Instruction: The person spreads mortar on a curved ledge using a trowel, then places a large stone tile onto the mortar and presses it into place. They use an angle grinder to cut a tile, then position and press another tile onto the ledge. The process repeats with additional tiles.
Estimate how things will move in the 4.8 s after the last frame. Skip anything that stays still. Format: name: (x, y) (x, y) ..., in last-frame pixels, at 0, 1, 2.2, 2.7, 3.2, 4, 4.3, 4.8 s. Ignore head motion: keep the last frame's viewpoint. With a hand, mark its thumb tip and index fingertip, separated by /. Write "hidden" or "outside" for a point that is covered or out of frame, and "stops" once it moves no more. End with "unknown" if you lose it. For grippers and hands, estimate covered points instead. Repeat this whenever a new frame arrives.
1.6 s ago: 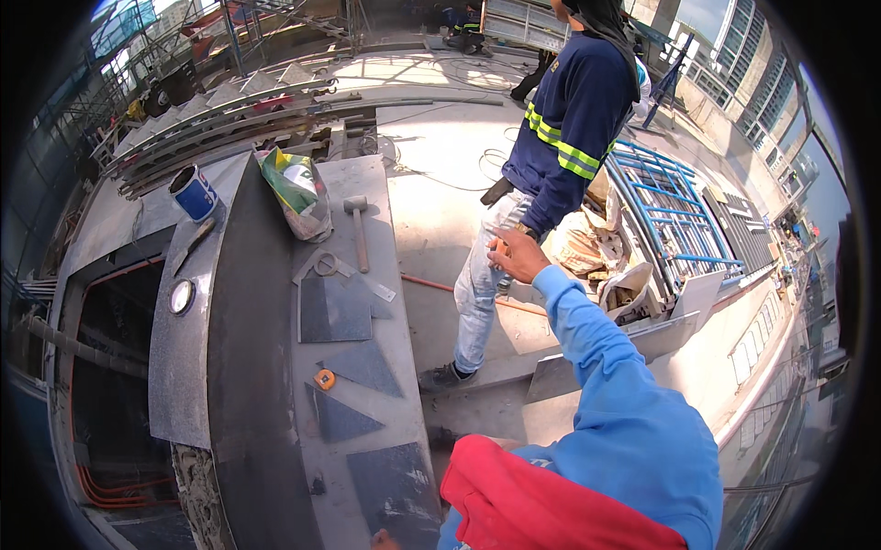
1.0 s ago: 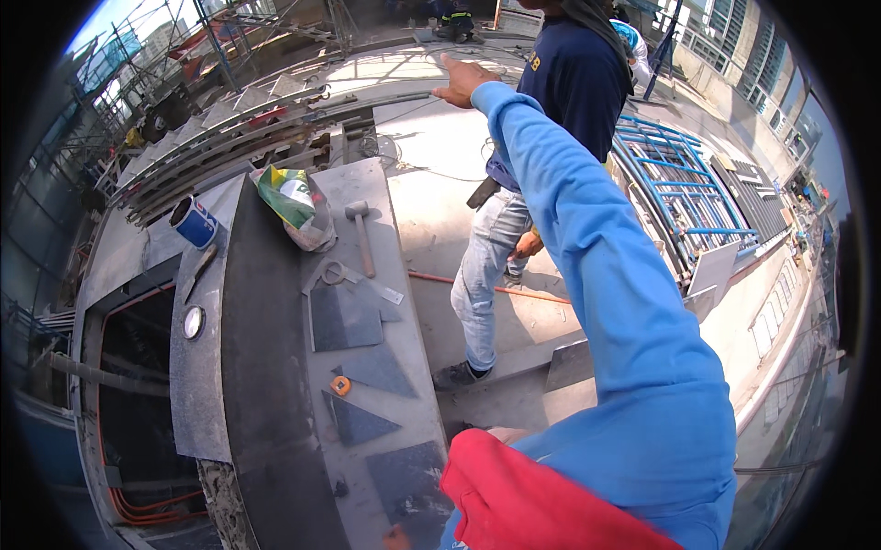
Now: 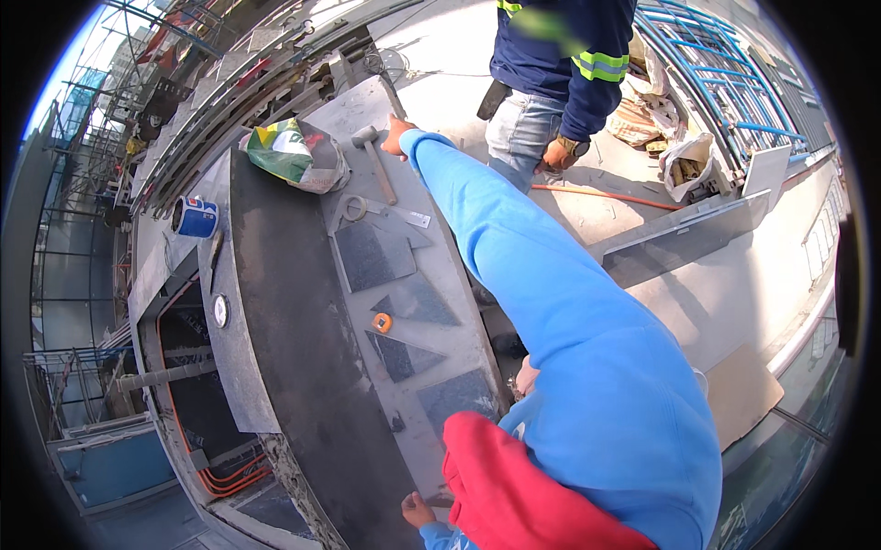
left hand: (417, 495)/(416, 497) (467, 463)/(469, 467) (471, 465)/(466, 469) (472, 479)/(468, 483) (496, 493)/(499, 494) (543, 490)/(546, 491) (550, 469)/(551, 470) (528, 493)/(528, 491)
right hand: (381, 147)/(392, 117) (334, 21)/outside (239, 241)/(233, 241) (258, 483)/(245, 477) (598, 306)/(610, 292) (501, 244)/(502, 236) (450, 250)/(450, 240) (507, 325)/(501, 306)

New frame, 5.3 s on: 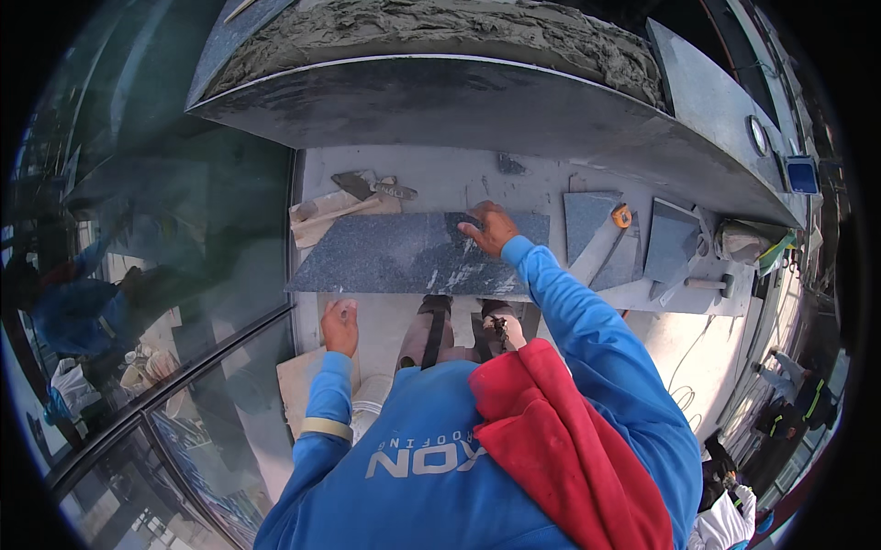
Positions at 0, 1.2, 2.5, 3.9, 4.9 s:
mortar-covered steel trowel: (366, 184) outside (671, 75) (706, 84) (784, 110)
left hand: (352, 308)/(352, 306) (373, 343)/(376, 343) (373, 313)/(372, 315) (523, 231)/(516, 230) (440, 246)/(435, 248)
right hand: (462, 227)/(471, 211) (600, 8)/outside (691, 136)/(701, 119) (673, 131)/(687, 119) (745, 158)/(725, 154)

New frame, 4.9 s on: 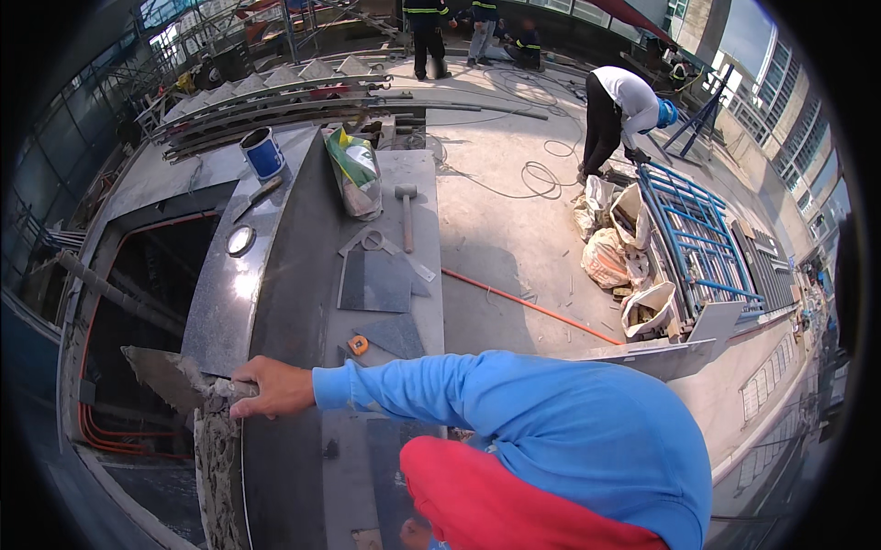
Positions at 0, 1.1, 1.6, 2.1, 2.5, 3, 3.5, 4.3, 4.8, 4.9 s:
mortar-covered steel trowel: (179, 381) (368, 424) (352, 497) stops
left hand: (401, 505)/(405, 506) (409, 479)/(411, 479) (432, 536)/(433, 534) outside (256, 414)/(243, 403) (244, 401)/(233, 391) (295, 433)/(285, 425) (430, 432)/(430, 426) (430, 426)/(428, 423) (423, 423)/(418, 420)
right hand: (233, 403)/(243, 393) (398, 408)/(400, 399) (370, 483)/(360, 475) (358, 480)/(342, 469) (439, 374)/(434, 363) (509, 325)/(514, 321) (493, 360)/(495, 350) (546, 366)/(551, 362) (536, 352)/(538, 347) (538, 347)/(541, 342)

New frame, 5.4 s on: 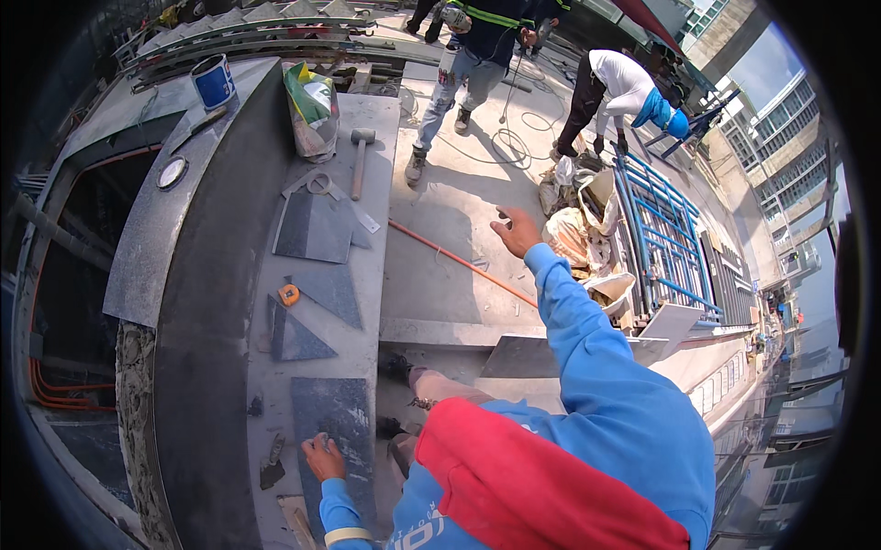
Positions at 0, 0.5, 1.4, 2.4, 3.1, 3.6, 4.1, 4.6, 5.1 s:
grey corded angle grinder with yellow label: hidden (446, 56) (381, 277) (388, 400) (375, 401) (374, 401) (373, 356) (355, 348) (381, 393)
left hand: (329, 442)/(320, 435) (402, 423)/(394, 420) (446, 320)/(433, 315) (358, 400)/(362, 392) (347, 397)/(355, 386) (344, 402)/(348, 389) (350, 366)/(367, 344) (407, 418)/(425, 406) (396, 393)/(394, 389)
right hand: (490, 227)/(496, 210) (491, 103)/(504, 68) (420, 274)/(409, 252) (435, 415)/(427, 399) (423, 412)/(412, 393) (420, 416)/(412, 396) (419, 378)/(408, 364) (397, 369)/(395, 352) (425, 405)/(412, 405)

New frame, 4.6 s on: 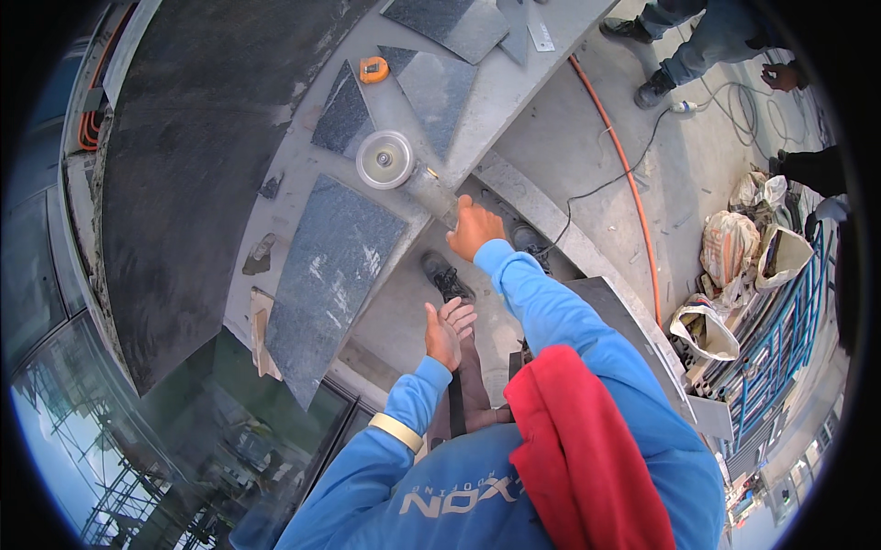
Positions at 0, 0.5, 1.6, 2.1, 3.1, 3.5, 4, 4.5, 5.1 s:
grey corded angle grinder with yellow label: (417, 180) (397, 266) (393, 249) stops
left hand: (424, 300)/(458, 296) (420, 277)/(430, 261) (412, 261)/(421, 258) (412, 260)/(418, 257) (410, 266)/(416, 263) (416, 265)/(423, 262) stops
right hand: (455, 236)/(468, 215) (442, 318)/(433, 300) (431, 298)/(435, 265) stops

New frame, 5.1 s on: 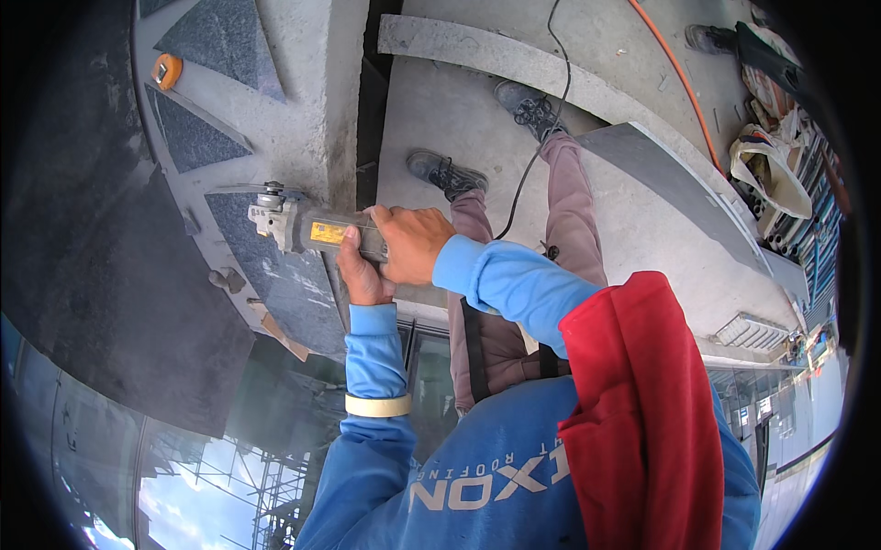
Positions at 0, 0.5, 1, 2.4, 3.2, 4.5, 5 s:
grey corded angle grinder with yellow label: (319, 228) (319, 228) (322, 229) (324, 228) (315, 228) (220, 310) outside
left hand: (346, 230)/(363, 212) (346, 230)/(363, 214) (350, 230)/(368, 213) (348, 230)/(367, 215) (338, 231)/(357, 214) (214, 326)/(238, 269) (271, 267)/(272, 206)
right hand: (393, 259)/(382, 218) (393, 259)/(383, 220) (398, 261)/(389, 220) (396, 258)/(389, 219) (392, 261)/(384, 225) (310, 352)/(287, 301) (420, 213)/(458, 102)

